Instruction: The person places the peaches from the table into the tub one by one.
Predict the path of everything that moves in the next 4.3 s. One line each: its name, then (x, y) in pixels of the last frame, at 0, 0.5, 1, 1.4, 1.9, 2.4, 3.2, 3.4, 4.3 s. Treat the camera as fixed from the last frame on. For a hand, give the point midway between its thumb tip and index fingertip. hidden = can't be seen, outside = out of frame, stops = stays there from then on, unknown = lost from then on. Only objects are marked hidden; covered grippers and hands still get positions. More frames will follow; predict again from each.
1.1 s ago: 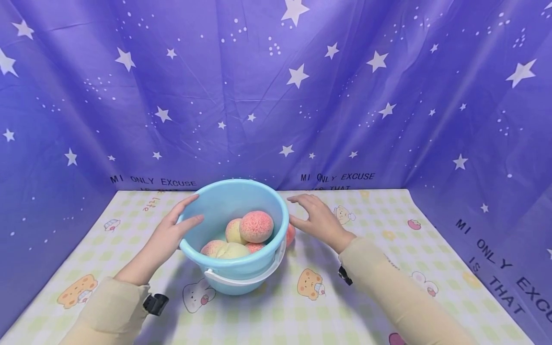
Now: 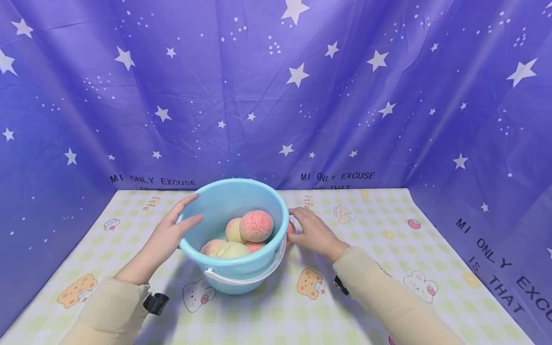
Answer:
right hand: (292, 223) (289, 227) (288, 229) (285, 230) (285, 230) (286, 230) (288, 233) (289, 232) (295, 232)

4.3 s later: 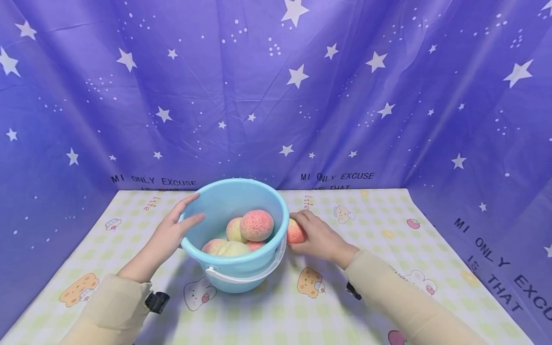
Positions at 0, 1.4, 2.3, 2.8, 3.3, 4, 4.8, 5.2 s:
pink and yellow peach: (295, 231) (305, 227) (309, 225) (313, 223) (312, 217) (307, 208) (291, 200) (283, 199)
right hand: (295, 232) (306, 227) (309, 226) (313, 223) (313, 217) (306, 208) (291, 201) (284, 200)

